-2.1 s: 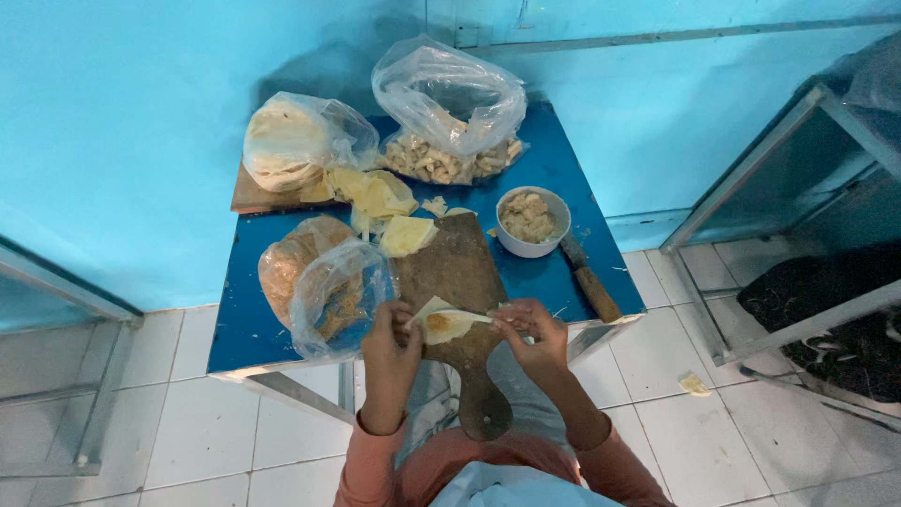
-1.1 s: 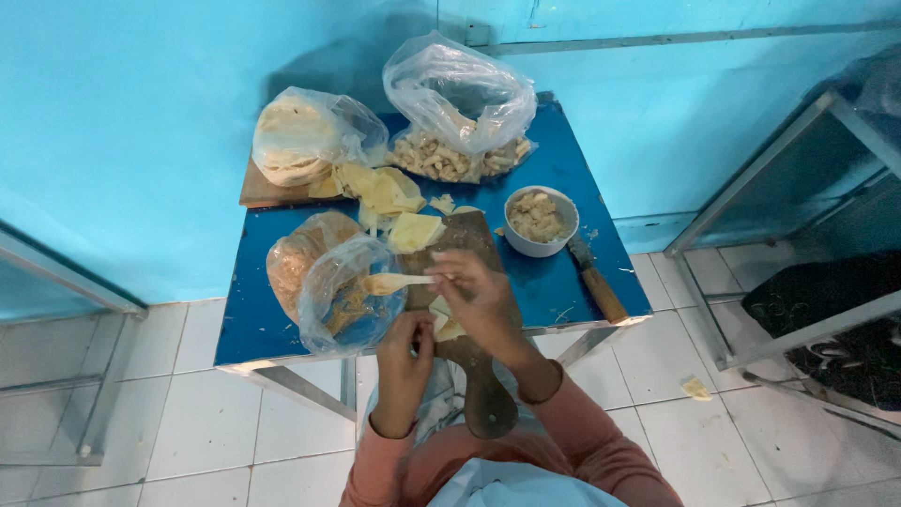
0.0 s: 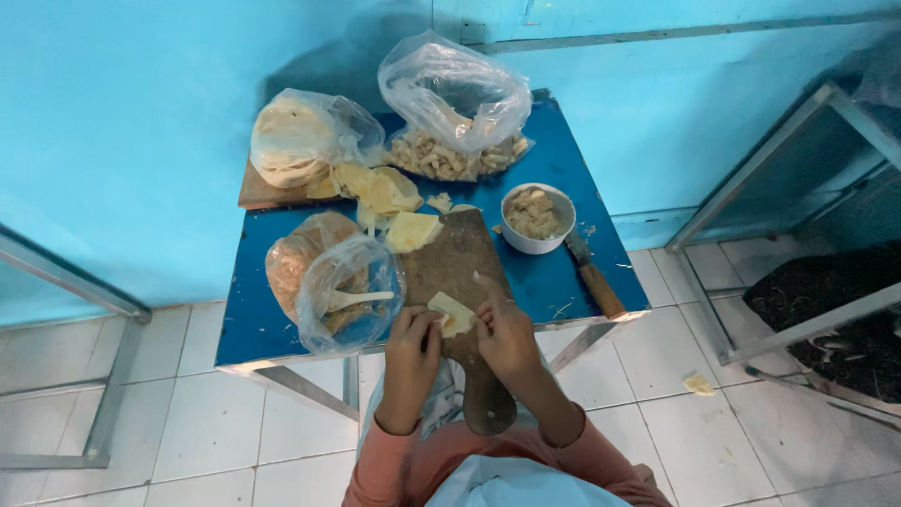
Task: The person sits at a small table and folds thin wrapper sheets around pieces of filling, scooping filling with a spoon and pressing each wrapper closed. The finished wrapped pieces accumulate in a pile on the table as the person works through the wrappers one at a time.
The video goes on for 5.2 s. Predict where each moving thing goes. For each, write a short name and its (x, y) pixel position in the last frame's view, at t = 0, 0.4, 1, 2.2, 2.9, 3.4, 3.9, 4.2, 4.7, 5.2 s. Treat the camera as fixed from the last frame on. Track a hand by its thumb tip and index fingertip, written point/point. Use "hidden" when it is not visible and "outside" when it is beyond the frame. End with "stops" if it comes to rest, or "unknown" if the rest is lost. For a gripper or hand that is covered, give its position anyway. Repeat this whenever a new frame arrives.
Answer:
wrapper with filling: (452, 314) (447, 313) (441, 307) (442, 308) (438, 309) (440, 303) (436, 294) (434, 288) (437, 279) (486, 104)
left hand: (436, 326)/(438, 318) (435, 329)/(439, 317) (434, 328)/(436, 318) (438, 330)/(438, 322) (436, 328)/(433, 317) (428, 311)/(432, 299) (431, 308)/(426, 301) (429, 295)/(427, 295) (420, 297)/(418, 281) (474, 334)/(467, 317)
right hand: (476, 321)/(479, 275) (458, 323)/(468, 275) (446, 332)/(446, 292) (456, 332)/(446, 292) (453, 325)/(442, 294) (457, 307)/(441, 276) (450, 306)/(435, 279) (461, 317)/(433, 275) (443, 286)/(431, 244) (481, 147)/(492, 88)

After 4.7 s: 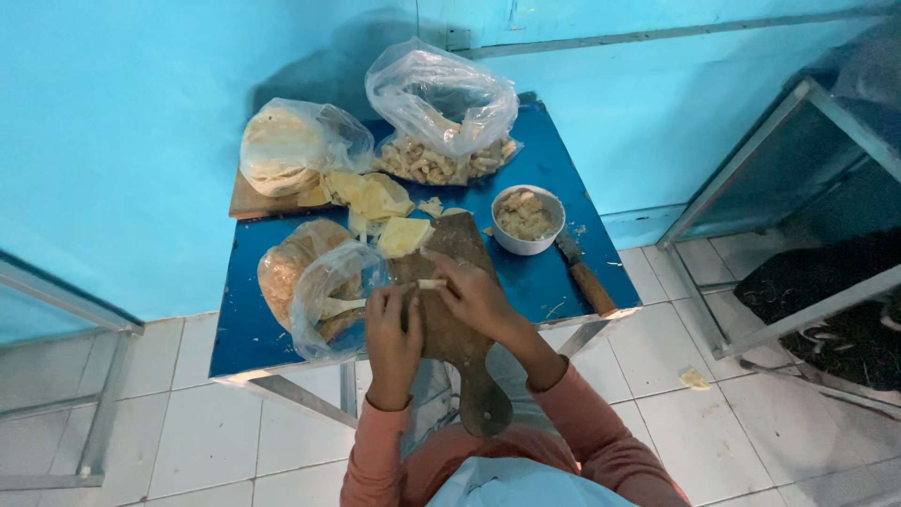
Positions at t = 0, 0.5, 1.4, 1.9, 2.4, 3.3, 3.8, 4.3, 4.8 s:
wrapper with filling: (431, 283) (473, 108) hidden hidden hidden hidden hidden hidden hidden
stack of cut yellow wrappers: (404, 237) (404, 237) (424, 208) (473, 284) (446, 297) (404, 311) (409, 313) (409, 311) (421, 302)
thin yellow wrapper sheet: hidden hidden hidden hidden hidden (479, 240) (438, 235) (428, 244) (433, 244)
left hand: (414, 301)/(412, 286) (469, 337)/(462, 320) (478, 345)/(463, 324) (490, 383)/(487, 374) (457, 320)/(434, 300) (390, 317)/(387, 308) (397, 321)/(389, 307) (397, 319)/(393, 308) (415, 325)/(412, 309)
right hand: (437, 290)/(424, 248) (470, 150)/(479, 92) (427, 200)/(438, 150) (494, 278)/(512, 239) (466, 323)/(489, 285) (495, 234)/(505, 217) (449, 259)/(442, 228) (438, 249)/(420, 223) (431, 329)/(436, 301)

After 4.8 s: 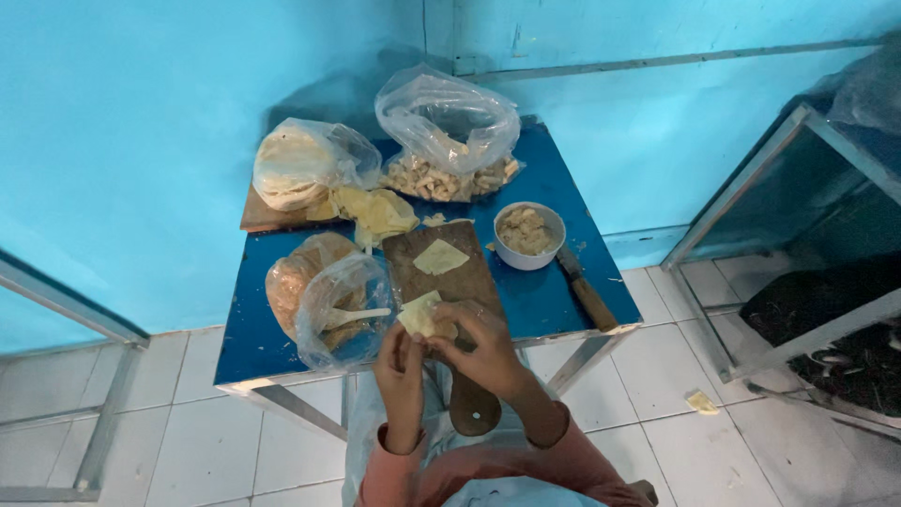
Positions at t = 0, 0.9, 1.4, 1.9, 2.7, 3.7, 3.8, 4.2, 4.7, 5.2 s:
stack of cut yellow wrappers: (424, 315) (432, 319) (425, 318) (425, 321) (411, 327) (425, 334) (430, 336) (416, 342) (414, 350) (424, 349)
left hand: (418, 339)/(415, 323) (413, 333)/(418, 328) (421, 340)/(423, 338) (429, 341)/(424, 340) (389, 340)/(392, 337) (403, 345)/(406, 341) (408, 345)/(412, 343) (389, 350)/(393, 347) (386, 351)/(393, 349) (399, 352)/(405, 354)
right hand: (433, 342)/(438, 314) (430, 353)/(437, 312) (438, 346)/(447, 305) (444, 343)/(451, 298) (440, 283)/(438, 244) (450, 266)/(427, 235) (449, 264)/(428, 234) (441, 249)/(422, 232) (445, 234)/(433, 209) (457, 257)/(448, 229)

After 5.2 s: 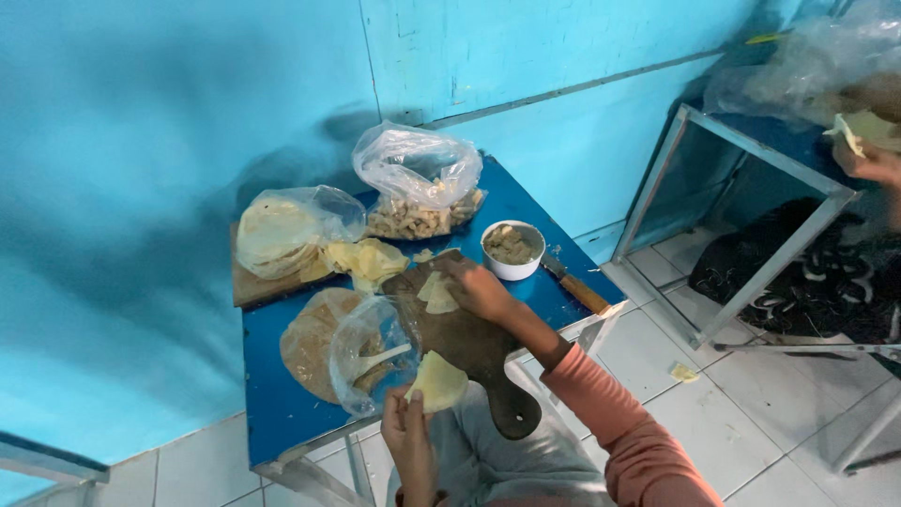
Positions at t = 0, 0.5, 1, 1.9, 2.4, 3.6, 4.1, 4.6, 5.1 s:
stack of cut yellow wrappers: (438, 383) (447, 384) (446, 364) (458, 357) (450, 359) (446, 371) (442, 374) (445, 371) (450, 367)
thin yellow wrapper sheet: hidden hidden hidden hidden (474, 354) (444, 300) (441, 301) (440, 299) (447, 296)
left hand: (415, 393)/(420, 393) (423, 395)/(428, 387) (425, 375)/(428, 378) (469, 373)/(449, 358) (453, 368)/(440, 360) (443, 379)/(428, 371) (441, 382)/(428, 373) (441, 379)/(430, 370) (448, 381)/(438, 368)
right hand: (447, 287)/(433, 263) (442, 268)/(429, 251) (463, 348)/(460, 315) (478, 357)/(474, 330) (479, 351)/(478, 313) (457, 285)/(435, 260) (435, 275)/(419, 265) (454, 293)/(442, 268) (466, 367)/(468, 347)

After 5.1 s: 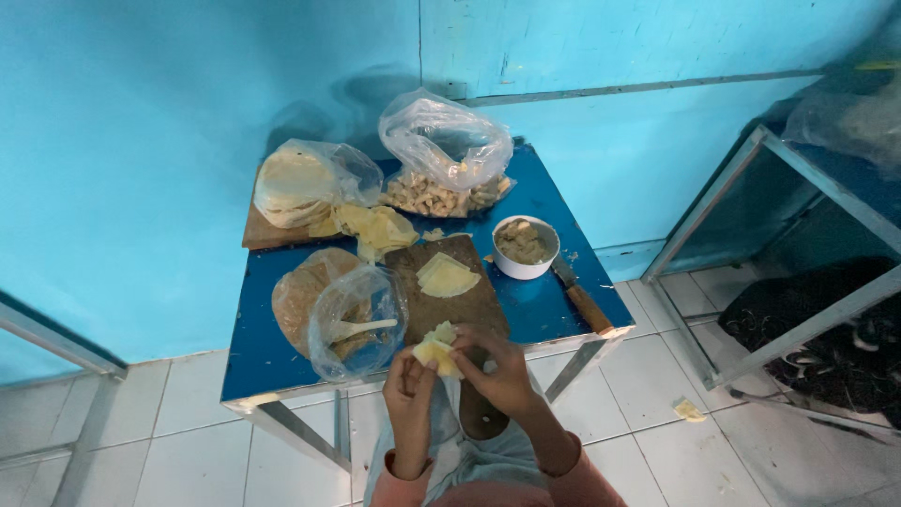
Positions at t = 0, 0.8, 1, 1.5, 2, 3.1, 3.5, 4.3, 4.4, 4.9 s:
thin yellow wrapper sheet: hidden hidden hidden hidden (454, 333) (444, 288) stops
left hand: (432, 364)/(426, 348) (438, 361)/(428, 347) (435, 358)/(424, 342) (435, 353)/(426, 339) (425, 350)/(418, 340) (414, 353)/(409, 344) (426, 356)/(418, 340) (411, 352)/(408, 343) stops
right hand: (452, 354)/(457, 335) (454, 358)/(458, 318) (446, 357)/(450, 315) (452, 341)/(456, 308) (462, 334)/(470, 289) (454, 307)/(446, 272) (439, 361)/(447, 323) (463, 300)/(455, 272) (461, 309)/(453, 280) (459, 314)/(455, 282)

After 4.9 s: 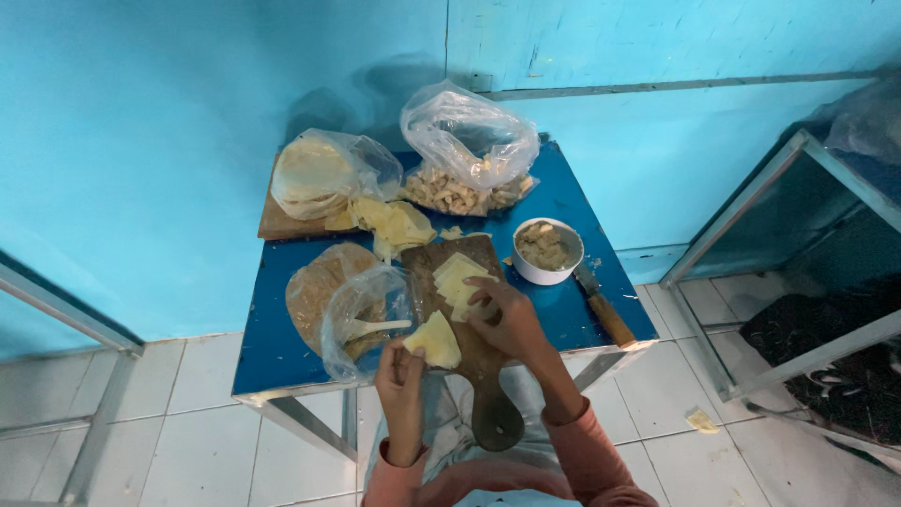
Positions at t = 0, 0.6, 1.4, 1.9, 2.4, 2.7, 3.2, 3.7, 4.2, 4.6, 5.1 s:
thin yellow wrapper sheet: hidden hidden hidden (458, 342) (463, 306) (462, 313) (472, 320) (469, 317) (474, 308) stops
left hand: (420, 351)/(417, 343) (423, 354)/(420, 347) (431, 359)/(424, 336) (433, 355)/(425, 341) (417, 356)/(410, 343) (419, 353)/(411, 341) (421, 355)/(412, 341) (423, 356)/(411, 339) (432, 360)/(421, 338) (438, 360)/(429, 340) (429, 360)/(421, 343)
right hand: (473, 315)/(470, 281) (469, 284)/(456, 256) (449, 362)/(458, 326) (469, 338)/(471, 308) (482, 314)/(474, 284) (480, 327)/(469, 297) (489, 304)/(478, 285) (475, 293)/(454, 274) (444, 363)/(454, 333) (458, 352)/(460, 324) (484, 333)/(487, 308)

